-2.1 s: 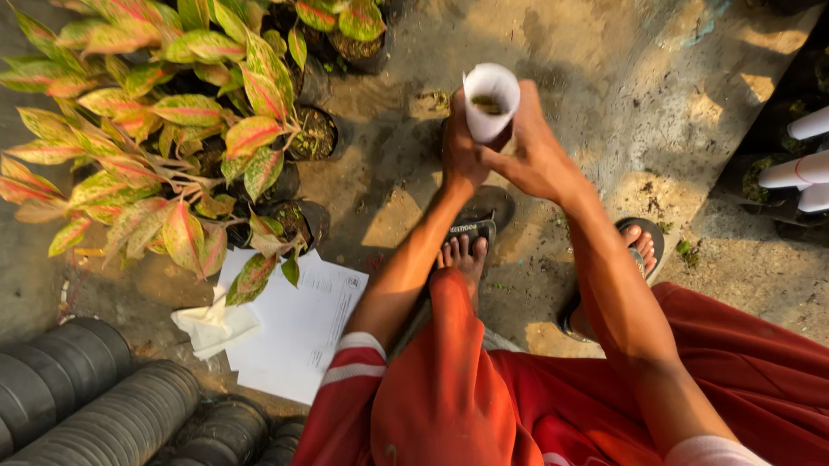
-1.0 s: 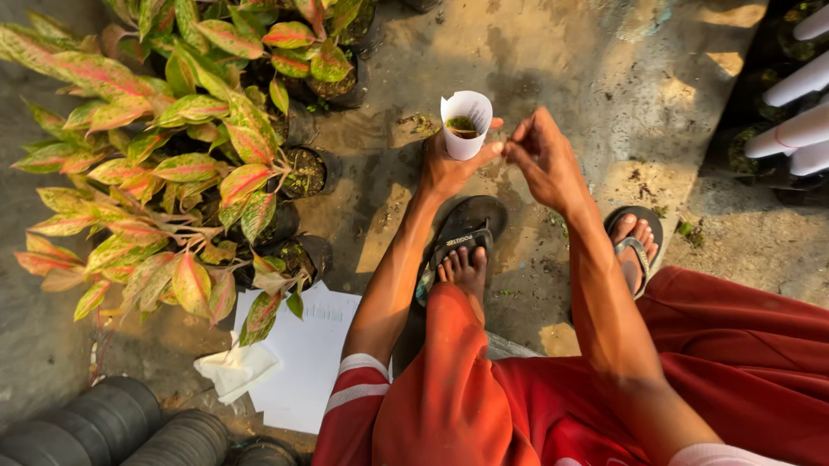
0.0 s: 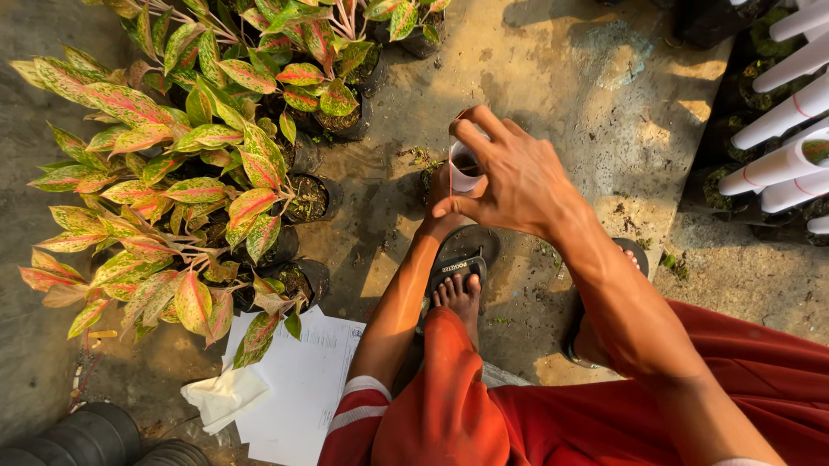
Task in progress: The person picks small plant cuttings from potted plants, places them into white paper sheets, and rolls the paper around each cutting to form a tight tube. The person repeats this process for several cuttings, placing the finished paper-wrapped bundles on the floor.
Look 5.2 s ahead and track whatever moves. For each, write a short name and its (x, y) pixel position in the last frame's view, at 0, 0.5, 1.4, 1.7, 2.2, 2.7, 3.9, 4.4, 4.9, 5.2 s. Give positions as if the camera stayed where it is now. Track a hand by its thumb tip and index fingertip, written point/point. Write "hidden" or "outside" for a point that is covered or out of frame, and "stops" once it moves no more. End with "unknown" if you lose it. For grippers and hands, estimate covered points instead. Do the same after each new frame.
potted plant wrapped in a white paper tube: (464, 170) (465, 172) (458, 172) (447, 177) (703, 42) outside stops
small potted plant with green and pink leaves: hidden hidden hidden hidden hidden hidden (452, 176) (426, 190) (434, 181) (433, 174)
red rubber band: (456, 163) (454, 173) hidden hidden (755, 16) hidden hidden hidden hidden hidden
left hand: (489, 177)/(479, 158) (484, 181)/(479, 156) (484, 196)/(425, 142) (450, 209)/(405, 181) (424, 206)/(397, 190) (375, 168)/(379, 164) (454, 226)/(461, 228) (424, 213)/(402, 197) (411, 188)/(403, 181) (418, 170)/(422, 163)
right hand: (434, 216)/(464, 138) (455, 200)/(465, 145) (502, 174)/(511, 166) (473, 189)/(470, 200) (662, 63)/(657, 73) (664, 28)/(640, 55) (461, 203)/(458, 200) (487, 168)/(491, 179) (453, 221)/(452, 221) (429, 199)/(441, 193)

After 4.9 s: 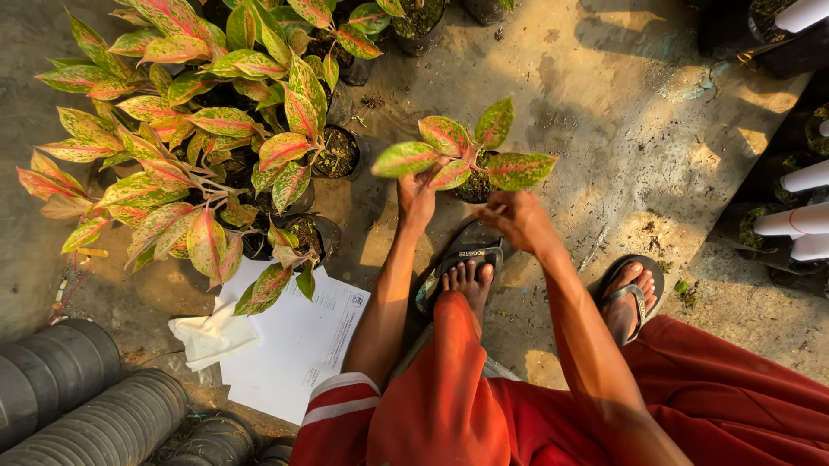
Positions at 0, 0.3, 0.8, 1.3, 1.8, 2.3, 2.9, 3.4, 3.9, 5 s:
small potted plant with green and pink leaves: (471, 160) (478, 154) (492, 155) (495, 154) (493, 158) (492, 161) (490, 158) stops
left hand: (446, 163)/(438, 153) (463, 147)/(466, 140) (472, 159)/(474, 154) (486, 158)/(484, 146) stops
right hand: (485, 207)/(483, 206) (469, 181)/(483, 177) (506, 170)/(505, 168) (493, 169)/(495, 158) (487, 169)/(488, 159) (465, 202)/(478, 182) (493, 176)/(491, 171) (496, 173)/(506, 170) (484, 178)/(488, 180) (491, 165)/(491, 165)

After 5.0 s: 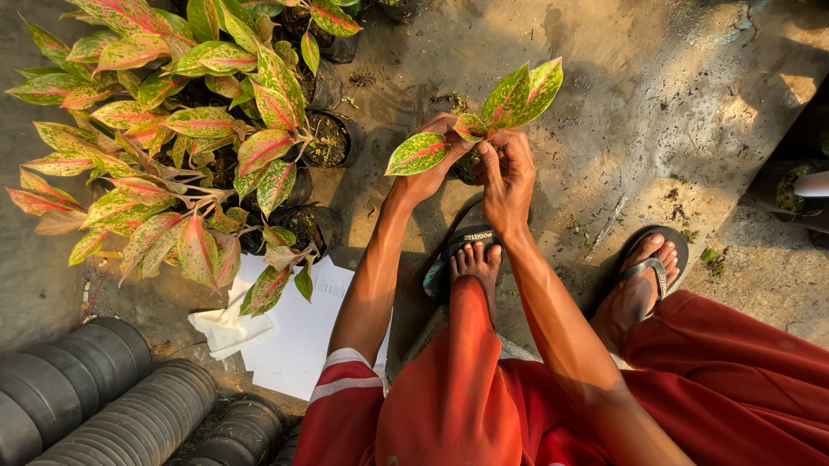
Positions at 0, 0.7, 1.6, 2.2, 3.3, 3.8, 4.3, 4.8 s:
left hand: (470, 139)/(472, 130) (476, 136)/(477, 125) (481, 132)/(474, 124) (470, 129)/(466, 118) (438, 150)/(403, 116) (464, 140)/(462, 120) (479, 141)/(475, 124) (478, 120)/(473, 112)
right hand: (482, 144)/(483, 144) (507, 134)/(504, 129) (535, 148)/(531, 136) (483, 146)/(479, 124) (487, 129)/(499, 116) (481, 137)/(490, 128) (487, 141)/(485, 126) (496, 122)/(490, 117)

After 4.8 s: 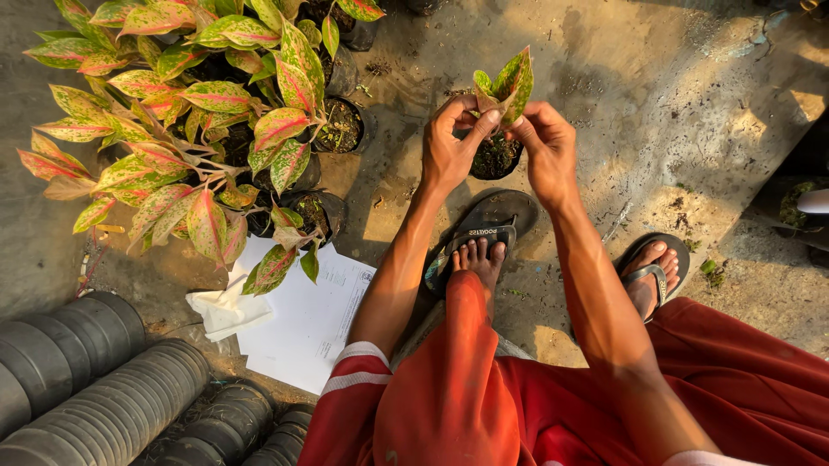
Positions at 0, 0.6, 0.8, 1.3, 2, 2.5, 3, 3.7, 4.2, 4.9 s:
small potted plant with green and pink leaves: (500, 114) (495, 117) (485, 104) (499, 100) (491, 121) (488, 118) (485, 116) (486, 98) (483, 117) (507, 123)
white printed paper sheet: (303, 312) (303, 312) (303, 312) (303, 312) (303, 312) (303, 312) (295, 298) (469, 250) (671, 145) (598, 154)
left hand: (495, 114)/(491, 107) (497, 132)/(498, 114) (484, 121)/(486, 109) (493, 122)/(495, 113) (485, 136)/(485, 113) (483, 136)/(486, 118) (480, 129)/(484, 117) (489, 104)/(489, 98) (486, 127)/(477, 115) (501, 136)/(498, 116)
right hand: (513, 117)/(508, 112) (504, 122)/(508, 119) (505, 143)/(509, 136) (346, 278)/(334, 241) (339, 271)/(322, 236) (334, 282)/(320, 243) (333, 276)/(320, 250) (485, 217)/(461, 215) (767, 119)/(758, 106) (650, 138)/(632, 119)

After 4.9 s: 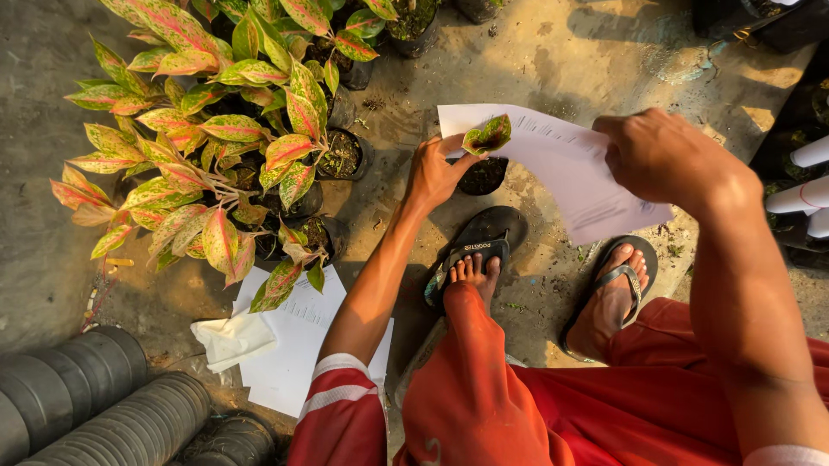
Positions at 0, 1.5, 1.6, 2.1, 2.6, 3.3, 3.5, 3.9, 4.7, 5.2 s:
small potted plant with green and pink leaves: (486, 144) (483, 139) (479, 136) (489, 142) (494, 141) (496, 135) (487, 135) (473, 141) (464, 129) (459, 122)
white printed paper sheet: (563, 162) (542, 151) (553, 172) (464, 181) (474, 156) (472, 126) (470, 113) (492, 96) (502, 117) (489, 134)
left hand: (482, 155)/(478, 138) (476, 141)/(476, 125) (475, 143)/(473, 126) (482, 152)/(482, 126) (393, 147)/(412, 125) (440, 103)/(388, 77) (516, 168)/(458, 113) (501, 140)/(487, 121) (488, 127)/(469, 112) (481, 124)/(474, 112)
right hand: (608, 146)/(592, 132) (541, 167)/(509, 130) (537, 171)/(514, 138) (474, 179)/(464, 157) (482, 168)/(477, 143) (469, 160)/(470, 137) (469, 167)/(469, 153) (470, 175)/(468, 149) (540, 142)/(551, 147) (510, 187)/(515, 178)

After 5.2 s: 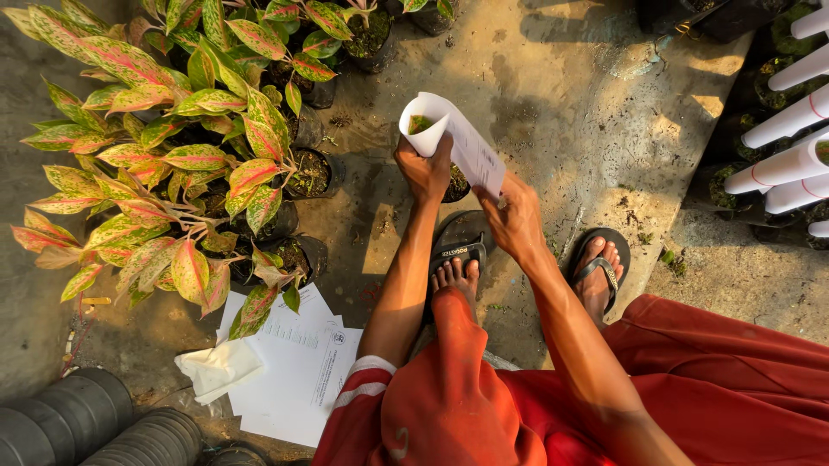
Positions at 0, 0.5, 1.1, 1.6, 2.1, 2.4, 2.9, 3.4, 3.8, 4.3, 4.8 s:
small potted plant with green and pink leaves: (422, 129) (439, 122) (456, 133) (458, 141) (463, 144) (465, 141) (439, 136) (457, 138) (447, 139) (464, 145) (454, 143)
white printed paper sheet: (451, 140) (458, 147) (444, 143) (461, 142) (469, 143) (468, 141) (441, 137) (459, 140) (450, 140) (456, 152) (458, 143)
red rubber band: hidden hidden hidden hidden hidden hidden hidden (481, 159) (483, 157) (439, 152) hidden
left hand: (444, 130)/(436, 119) (443, 163)/(429, 89) (450, 198)/(396, 174) (476, 166)/(447, 136) (463, 173)/(454, 145) (471, 169)/(458, 142) (464, 159)/(456, 140) (477, 164)/(468, 138) (472, 160)/(461, 147) (470, 164)/(460, 140) (474, 160)/(435, 117)
right hand: (478, 188)/(482, 179) (474, 183)/(477, 102) (437, 163)/(438, 135) (430, 173)/(455, 111) (431, 267)/(415, 256) (413, 284)/(403, 271) (427, 268)/(413, 264) (483, 159)/(490, 152) (487, 158)/(503, 149) (435, 189)/(459, 121) (438, 181)/(452, 120)

